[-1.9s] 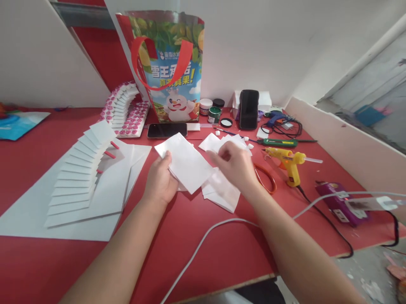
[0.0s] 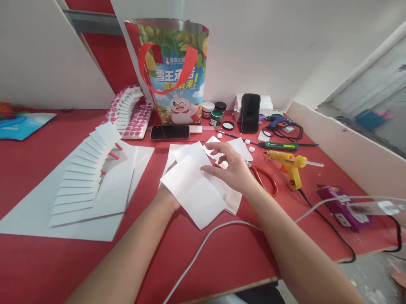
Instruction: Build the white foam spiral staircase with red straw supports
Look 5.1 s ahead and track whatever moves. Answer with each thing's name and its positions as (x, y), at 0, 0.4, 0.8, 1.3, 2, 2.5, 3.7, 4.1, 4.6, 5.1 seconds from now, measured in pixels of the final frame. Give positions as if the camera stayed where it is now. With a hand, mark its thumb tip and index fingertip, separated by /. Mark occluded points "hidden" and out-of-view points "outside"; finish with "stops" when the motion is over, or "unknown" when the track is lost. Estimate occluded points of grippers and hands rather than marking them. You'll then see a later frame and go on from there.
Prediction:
stack of white sheets: (194, 167) (198, 176) (203, 185) (205, 184) (201, 186) (199, 184) (200, 193) (195, 179) stops
white rectangular sheet: (193, 186) (198, 195) (207, 184) (207, 182) (202, 185) (199, 181) (200, 195) hidden hidden hidden
white rectangular sheet: (240, 149) (240, 149) (240, 149) (240, 149) (240, 149) (236, 150) (200, 154) (191, 170) (192, 172) (194, 173)
right hand: (202, 168)/(204, 147) (197, 175)/(206, 172) (208, 161)/(217, 164) (206, 161)/(215, 164) (206, 162)/(214, 167) (241, 152)/(243, 146) (214, 174)/(207, 187) (214, 180)/(203, 189) (214, 182)/(201, 191) (210, 184)/(202, 188)

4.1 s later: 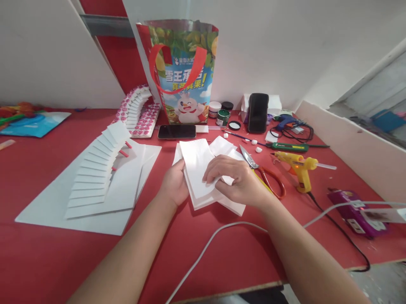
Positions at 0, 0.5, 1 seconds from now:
left hand: (192, 157)/(204, 155) (178, 142)/(204, 149) (188, 151)/(205, 153)

